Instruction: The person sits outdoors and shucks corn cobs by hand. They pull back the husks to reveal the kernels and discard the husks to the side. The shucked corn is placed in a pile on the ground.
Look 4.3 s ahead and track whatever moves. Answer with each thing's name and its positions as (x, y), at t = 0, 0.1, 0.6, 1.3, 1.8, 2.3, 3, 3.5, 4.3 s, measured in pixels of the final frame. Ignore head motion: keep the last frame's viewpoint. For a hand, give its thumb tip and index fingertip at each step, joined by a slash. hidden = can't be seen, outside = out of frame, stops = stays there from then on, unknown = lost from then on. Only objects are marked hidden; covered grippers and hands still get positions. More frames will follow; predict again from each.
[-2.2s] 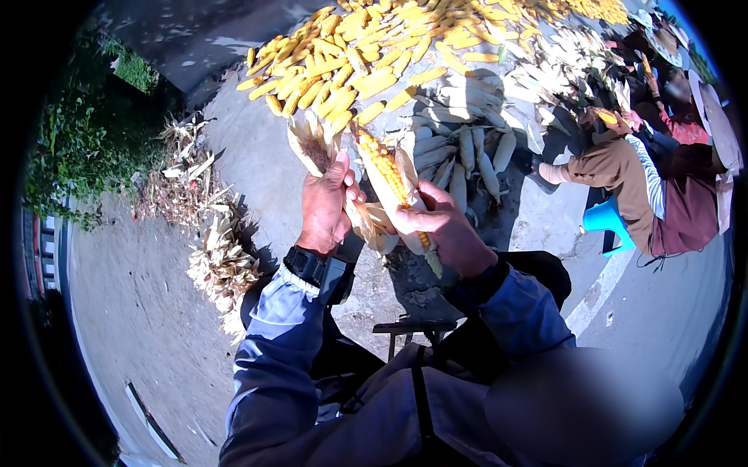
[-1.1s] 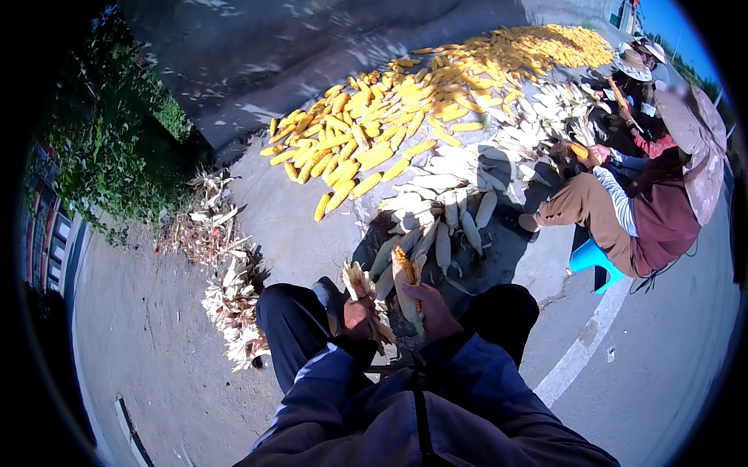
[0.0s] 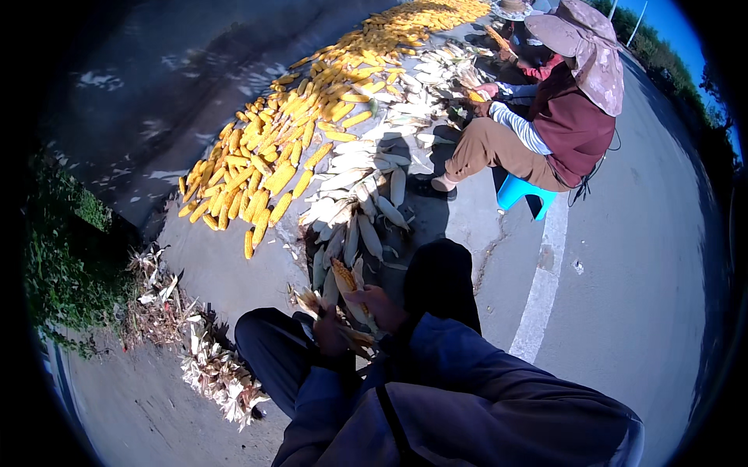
partly husked corn cob: (353, 295) (352, 298) (347, 307) (324, 318) (328, 314) (321, 305) (306, 309) (306, 312) (315, 315)
bunch of pale corn husks: (328, 320) (328, 318) (321, 316) (295, 331) (295, 318) (279, 295) (275, 301) stops
left hand: (332, 305)/(335, 309) (332, 305)/(335, 311) (320, 302)/(324, 310) (299, 314)/(304, 316) (299, 307)/(305, 306) (275, 278)/(281, 285) (277, 283)/(284, 282) (284, 286)/(289, 288) (283, 289)/(289, 286)
right hand: (348, 294)/(346, 296) (346, 297)/(345, 299) (344, 309)/(343, 309) (321, 322)/(322, 316) (324, 319)/(323, 314) (326, 317)/(316, 306) (311, 320)/(308, 309) (311, 321)/(308, 312) (321, 317)/(313, 321)

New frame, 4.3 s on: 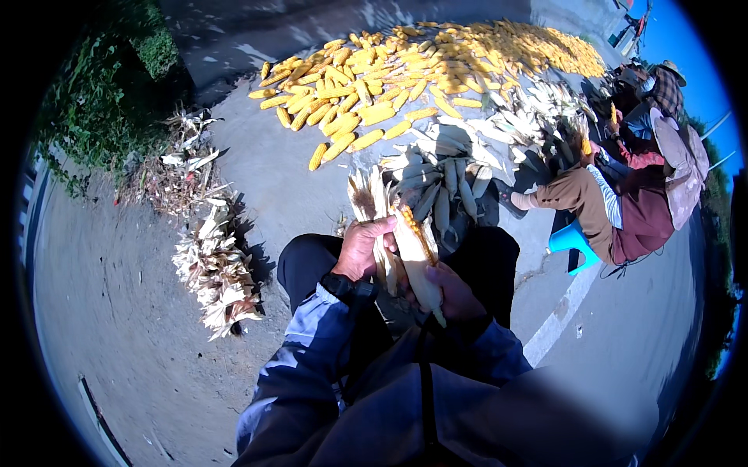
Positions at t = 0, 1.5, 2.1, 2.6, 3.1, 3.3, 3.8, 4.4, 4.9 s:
partly husked corn cob: (417, 260) (419, 263) (423, 256) (436, 245) (477, 219) (481, 214) (451, 216) stops
bunch of pale corn husks: (375, 228) (375, 227) (370, 225) (369, 223) (366, 229) (368, 226) (365, 222) (408, 245) (412, 243)
left hand: (392, 219)/(396, 218) (392, 220)/(391, 218) (386, 216)/(388, 216) (379, 212)/(379, 209) (377, 220)/(380, 217) (382, 220)/(382, 216) (377, 213)/(377, 209) (423, 253)/(429, 241) (427, 256)/(428, 247)
right hand: (429, 265)/(406, 265) (430, 271)/(411, 266) (442, 260)/(413, 264) (450, 248)/(424, 251) (475, 227)/(467, 221) (478, 225)/(475, 215) (453, 248)/(465, 223) (440, 232)/(439, 223) (445, 220)/(440, 216)

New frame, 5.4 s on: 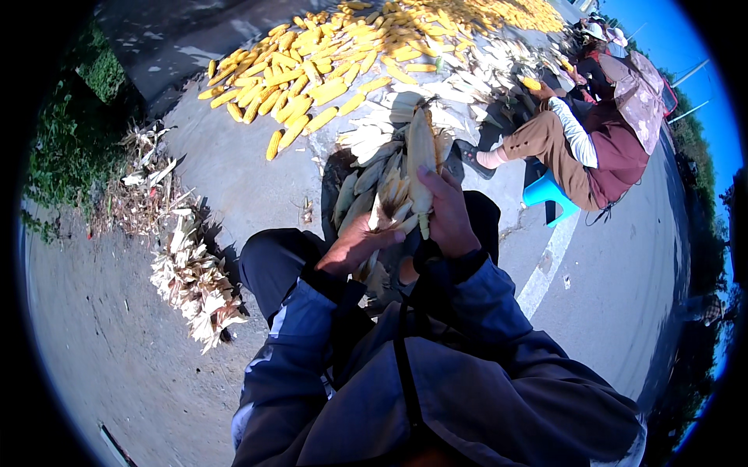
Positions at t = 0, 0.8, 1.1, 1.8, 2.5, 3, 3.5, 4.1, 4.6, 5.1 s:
partly husked corn cob: (421, 167) (420, 171) (423, 166) (418, 170) (422, 183) (427, 177) (452, 176) (417, 187) (407, 199) (388, 219)
bunch of pale corn husks: (385, 222) (386, 236) (382, 228) (384, 233) (391, 242) (397, 242) (374, 233) (378, 220) (364, 220) (350, 212)
left hand: (402, 233)/(400, 233) (398, 251)/(405, 234) (395, 248)/(400, 232) (390, 242)/(391, 230) (394, 237)/(396, 238) (402, 246)/(406, 238) (386, 239)/(386, 232) (393, 231)/(390, 218) (381, 223)/(377, 217) (364, 200)/(361, 193)
right hand: (424, 168)/(414, 162) (417, 170)/(403, 169) (416, 172)/(409, 167) (413, 178)/(406, 173) (431, 174)/(405, 183) (427, 171)/(411, 176) (442, 176)/(442, 183) (422, 185)/(405, 194) (409, 204)/(401, 201) (386, 245)/(390, 218)

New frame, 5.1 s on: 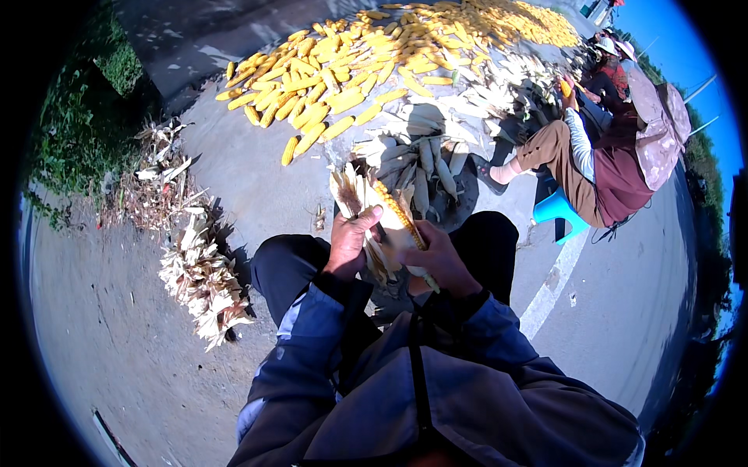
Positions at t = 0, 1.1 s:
left hand: (379, 210)/(376, 204) (362, 202)/(360, 199)
right hand: (398, 256)/(403, 229) (395, 272)/(404, 234)

